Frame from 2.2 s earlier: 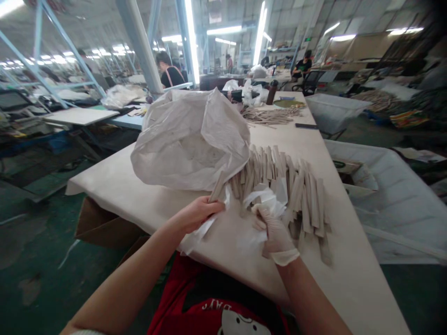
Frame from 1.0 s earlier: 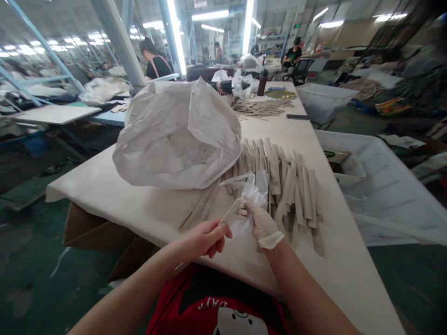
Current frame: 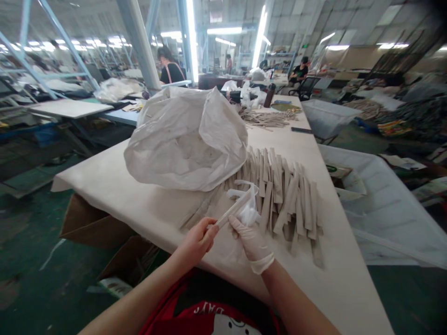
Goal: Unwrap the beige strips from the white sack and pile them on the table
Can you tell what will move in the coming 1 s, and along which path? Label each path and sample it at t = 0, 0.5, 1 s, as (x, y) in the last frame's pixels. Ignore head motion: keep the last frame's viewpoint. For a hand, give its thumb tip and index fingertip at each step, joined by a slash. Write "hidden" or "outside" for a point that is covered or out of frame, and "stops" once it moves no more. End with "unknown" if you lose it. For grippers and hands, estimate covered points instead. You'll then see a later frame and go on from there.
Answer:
bunch of white wrappers: (246, 212) (260, 208) (275, 204)
beige strip: (222, 221) (229, 223) (226, 231)
left hand: (218, 224)/(219, 227) (218, 236)/(219, 235) (215, 249)/(208, 262)

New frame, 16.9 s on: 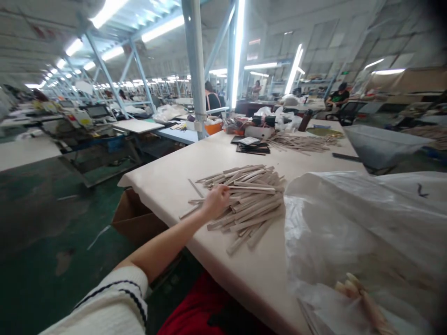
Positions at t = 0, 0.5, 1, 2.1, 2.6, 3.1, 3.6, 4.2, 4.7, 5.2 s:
bunch of white wrappers: hidden hidden (317, 287) (316, 288) (334, 288) (328, 280) (331, 271) (331, 271) (352, 285) (368, 308)
beige strip: hidden hidden hidden (237, 175) (240, 217) (343, 244) (336, 232) (329, 232) (301, 260) (330, 291)
beige strip: hidden hidden hidden (234, 180) (236, 217) (316, 239) (309, 231) (305, 233) (281, 252) (293, 268)
beige strip: hidden hidden hidden (231, 182) (235, 217) (312, 240) (305, 232) (301, 234) (256, 251) (263, 251)
left hand: (228, 195)/(228, 191) (198, 185)/(195, 184) (200, 194)/(198, 190) (238, 188)/(237, 191) (242, 217)/(242, 218) (319, 264)/(307, 256) (323, 252)/(309, 252) (314, 242)/(305, 250) (278, 258)/(270, 265) (276, 268)/(270, 267)

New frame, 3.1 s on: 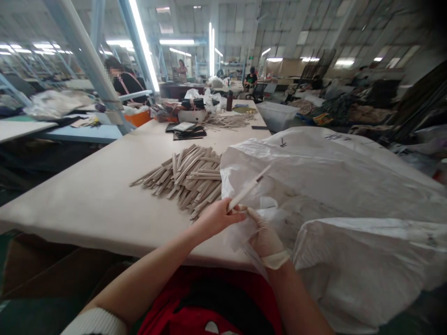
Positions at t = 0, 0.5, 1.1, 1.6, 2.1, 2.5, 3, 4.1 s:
bunch of white wrappers: (250, 223) (250, 216) (250, 216) (260, 219) (268, 228) (264, 223) (259, 224) (253, 227)
beige strip: (241, 195) (233, 192) (231, 193) (216, 218) (229, 227) (208, 222) (235, 222) (239, 221)
beige strip: (238, 198) (233, 191) (230, 193) (215, 223) (227, 233) (208, 229) (231, 228) (224, 230)
beige strip: (236, 200) (229, 197) (227, 200) (194, 231) (200, 228) (195, 229) (213, 227) (210, 229)
left hand: (242, 215)/(236, 214) (241, 205)/(235, 211) (235, 202)/(232, 210) (210, 227)/(209, 236) (211, 236)/(210, 237) (208, 237)/(203, 237) (218, 238)/(212, 243) (218, 240)/(211, 248)
right hand: (247, 210)/(243, 207) (249, 206)/(246, 209) (246, 205)/(244, 209) (261, 202)/(261, 210) (269, 207)/(267, 214) (265, 205)/(264, 213) (263, 206)/(260, 213) (242, 214)/(236, 223)

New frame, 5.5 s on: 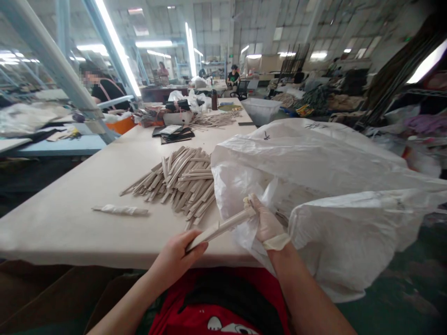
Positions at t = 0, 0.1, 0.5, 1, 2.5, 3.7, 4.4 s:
bunch of white wrappers: (254, 214) (253, 213) (244, 223) (237, 220) hidden (237, 228) (234, 230)
beige strip: (221, 227) (222, 225) (220, 214) (210, 220) (103, 223) stops
beige strip: (215, 233) (217, 231) (212, 228) (206, 231) (212, 213) (214, 225) (221, 220)
left hand: (205, 245)/(204, 248) (205, 244)/(207, 239) (218, 233)/(218, 227) (209, 234)/(204, 247) (219, 222)/(216, 229) (212, 236)/(213, 230) (211, 239)/(208, 255)
right hand: (251, 194)/(249, 200) (251, 195)/(248, 200) (223, 217)/(229, 230) (229, 212)/(228, 220) unknown

